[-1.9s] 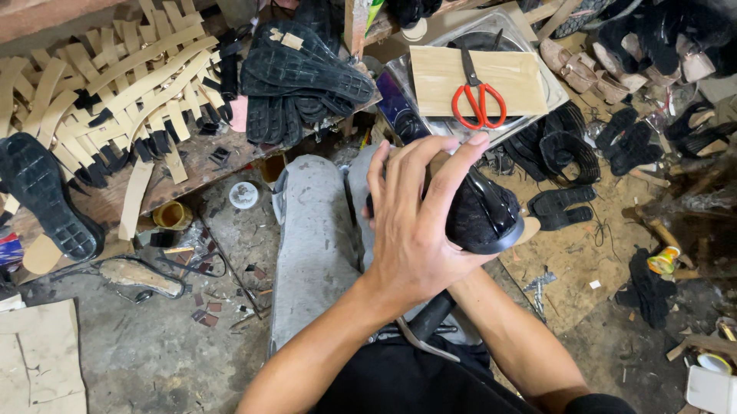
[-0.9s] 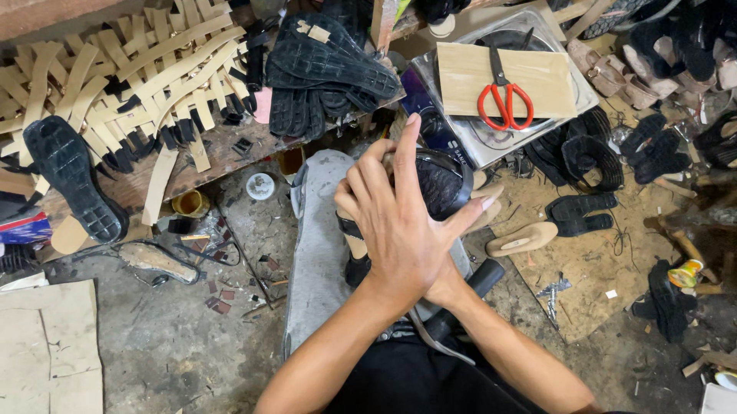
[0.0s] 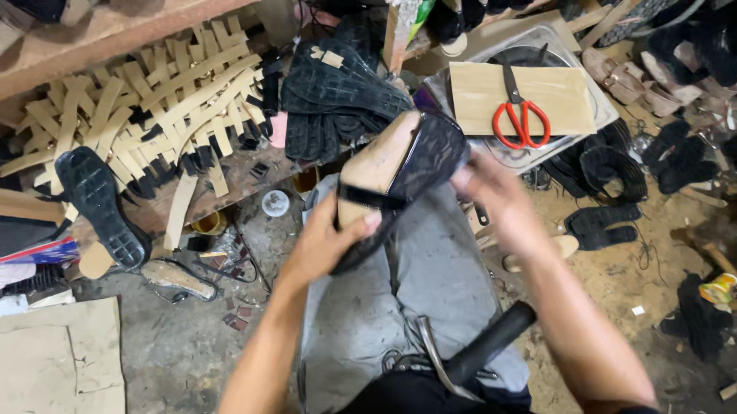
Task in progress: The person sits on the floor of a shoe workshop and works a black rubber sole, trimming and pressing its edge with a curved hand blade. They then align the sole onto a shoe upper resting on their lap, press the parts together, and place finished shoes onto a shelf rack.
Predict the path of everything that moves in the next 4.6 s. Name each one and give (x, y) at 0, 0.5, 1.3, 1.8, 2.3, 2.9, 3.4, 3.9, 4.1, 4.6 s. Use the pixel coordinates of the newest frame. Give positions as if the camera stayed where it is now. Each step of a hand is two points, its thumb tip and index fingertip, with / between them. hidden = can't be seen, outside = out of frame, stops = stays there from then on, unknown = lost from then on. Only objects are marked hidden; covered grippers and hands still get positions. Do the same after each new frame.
black buckled shoe on a last: (397, 178) (398, 155) (400, 149) (373, 262) (391, 307) (395, 297) (394, 288) (397, 304) stops
curved cobbler's hammer with black handle: (470, 359) (470, 359) (470, 359) (461, 361) (517, 297) (498, 267) (516, 263) (498, 262) (505, 270) (500, 262)
left hand: (372, 218)/(363, 196) (399, 160)/(399, 135) (400, 164)/(394, 132) (364, 278)/(366, 246) (377, 239)/(405, 234) (404, 240)/(423, 252) stops
right hand: (458, 175)/(449, 150) (423, 88)/(402, 100) (423, 82)/(406, 84) (492, 387)/(447, 362) (502, 291)/(485, 276) (480, 275)/(461, 263) (476, 291)/(458, 265) (470, 271)/(452, 259) (476, 289)/(460, 268) (464, 285)/(447, 261)

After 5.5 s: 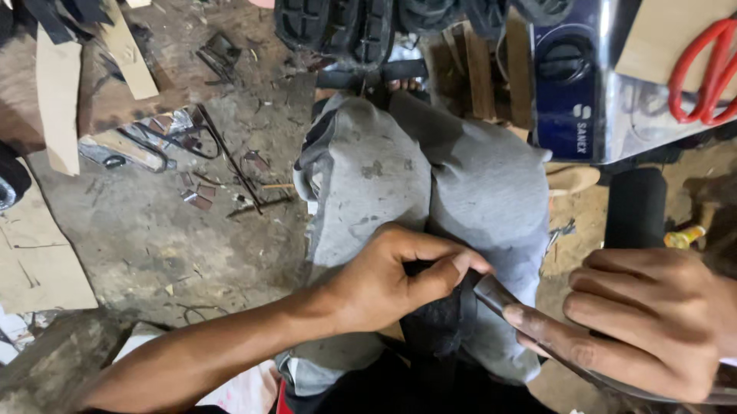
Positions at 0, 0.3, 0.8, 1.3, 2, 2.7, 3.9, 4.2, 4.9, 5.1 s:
black buckled shoe on a last: (438, 328) (425, 316) outside (564, 410) outside (641, 236) (548, 269) outside (527, 338) (551, 291)
curved cobbler's hammer with black handle: (616, 322) (595, 309) (605, 389) outside (493, 413) stops
left hand: (460, 270)/(476, 275) (451, 222)/(478, 229) outside (558, 394)/(634, 385) outside/(664, 347) (384, 228)/(382, 166) outside outside (538, 377)/(559, 411) (525, 323)/(529, 337)
right hand: (545, 343)/(525, 319) (528, 290)/(519, 263) (643, 366)/(595, 316) (631, 404)/(627, 353) (497, 388)/(503, 367) (712, 297)/outside (608, 198)/(549, 176) (556, 293)/(578, 229) (574, 384)/(632, 345) (631, 355)/(678, 294)

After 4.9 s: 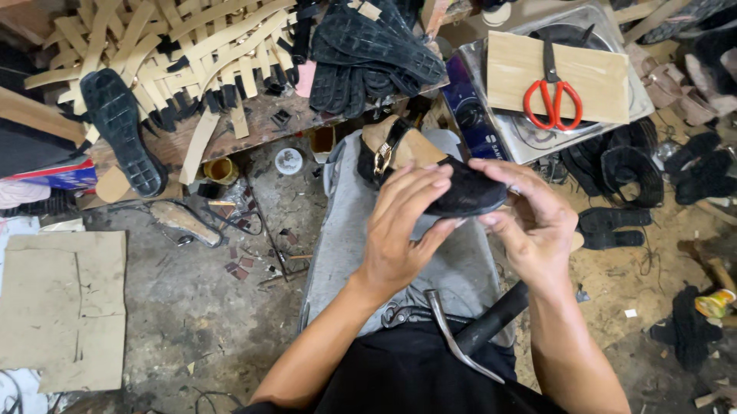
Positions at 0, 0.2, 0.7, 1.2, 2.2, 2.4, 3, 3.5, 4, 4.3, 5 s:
black buckled shoe on a last: (428, 170) (448, 166) (465, 167) (408, 247) (404, 261) (409, 253) (408, 261) (413, 261) (414, 263) (417, 255) (417, 255)
curved cobbler's hammer with black handle: (470, 337) (470, 337) (470, 337) (471, 340) (485, 204) (489, 181) (467, 205) (480, 154) (495, 224) (502, 195) (498, 186)
left hand: (456, 219)/(442, 183) (454, 211)/(435, 179) (469, 202)/(506, 130) (435, 209)/(398, 156) (400, 166)/(430, 191) (406, 169)/(436, 196) (403, 171)/(432, 196) (413, 172)/(438, 197) stops
right hand: (475, 214)/(488, 171) (509, 200)/(517, 160) (507, 181)/(520, 141) (493, 360)/(463, 338) (465, 221)/(449, 208) (458, 218)/(439, 200) (466, 204)/(445, 200) (449, 199)/(430, 183) (472, 238)/(459, 227) (471, 226)/(457, 210) (468, 217)/(457, 204)

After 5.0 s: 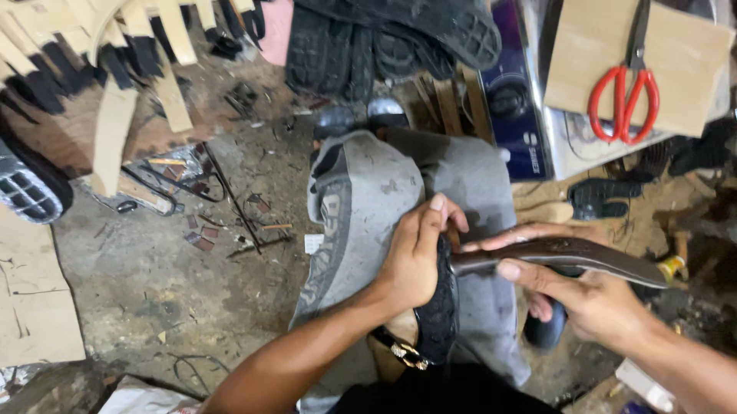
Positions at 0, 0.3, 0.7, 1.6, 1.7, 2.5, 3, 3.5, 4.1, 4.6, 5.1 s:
black buckled shoe on a last: (431, 316) (427, 319) (416, 319) (412, 325) (402, 318) (331, 210) (359, 218) (344, 213) (354, 268) (427, 286) (437, 297)
curved cobbler's hammer with black handle: (558, 265) (563, 255) (555, 309) (524, 313) (515, 307) (506, 285) (557, 255) (437, 230) (668, 307) (686, 380) (659, 348)
left hand: (435, 200)/(458, 231) (437, 198)/(459, 227) (429, 199)/(451, 220) (447, 279)/(432, 221) (426, 268)/(407, 216) (229, 148)/(227, 119) (283, 157)/(269, 128) (273, 151)/(270, 129) (400, 248)/(309, 183) (475, 289)/(445, 256) (485, 291)/(453, 267)
right hand: (501, 276)/(486, 248) (496, 285)/(477, 255) (488, 312)/(477, 273) (491, 308)/(507, 272) (485, 306)/(501, 278) (480, 288)/(494, 276) (521, 271)/(504, 238) (423, 256)/(422, 258) (641, 339)/(592, 293) outside/(587, 362) (594, 386)/(581, 325)

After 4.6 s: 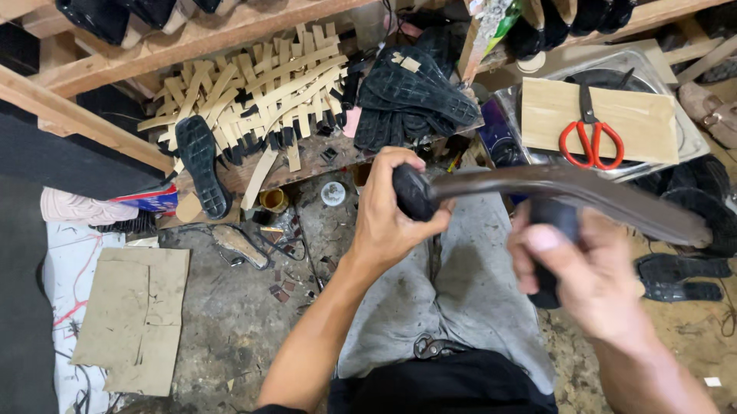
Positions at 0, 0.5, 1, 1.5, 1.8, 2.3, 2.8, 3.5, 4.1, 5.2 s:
black buckled shoe on a last: (415, 193) (423, 204) (455, 213) (433, 198) stops
curved cobbler's hammer with black handle: (555, 207) (553, 211) (570, 195) (613, 244) (565, 243) (588, 250) (666, 300) (630, 275) (597, 254) (652, 275)
left hand: (449, 206)/(416, 162) (456, 210)/(422, 170) (444, 247)/(485, 175) (450, 229)/(482, 168) (455, 229)/(487, 167) (453, 230)/(485, 169) (449, 230)/(483, 168) (447, 231)/(469, 165) (451, 228)/(472, 164) (452, 227)/(470, 165)
right hand: (523, 230)/(513, 226) (521, 241)/(515, 216) (499, 223)/(540, 205) (578, 264)/(582, 262) (539, 253)/(527, 271) (545, 263)/(552, 246) (643, 315)/(623, 273) (593, 265)/(593, 260) (551, 256)/(529, 264) (621, 273)/(592, 272)

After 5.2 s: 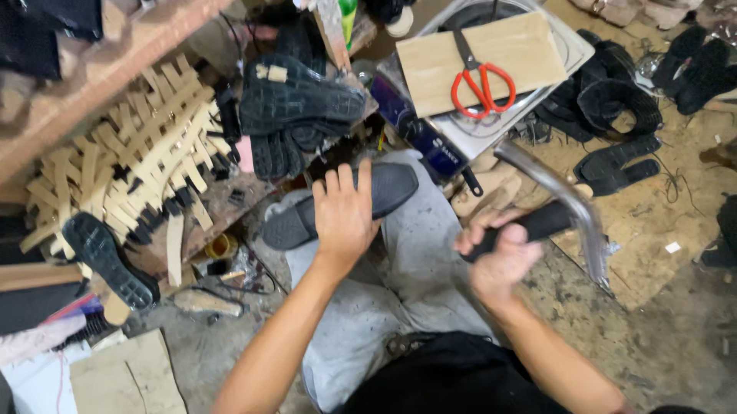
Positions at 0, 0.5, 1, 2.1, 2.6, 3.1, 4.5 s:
black buckled shoe on a last: (342, 207) (339, 204) (389, 224) (433, 216) (430, 256) (426, 250) (416, 249)
curved cobbler's hammer with black handle: (547, 216) (458, 188) (469, 351) stops
left hand: (375, 221)/(364, 158) (375, 220)/(364, 159) (421, 256)/(383, 163) (431, 199)/(414, 165) (447, 286)/(439, 240) (417, 257)/(386, 177) (401, 255)/(368, 163)
right hand: (526, 219)/(505, 223) (444, 212)/(450, 228) (465, 294)/(478, 235) (420, 249)/(453, 187) (419, 258)/(450, 203) (449, 304)/(434, 258) (430, 300)/(438, 222)

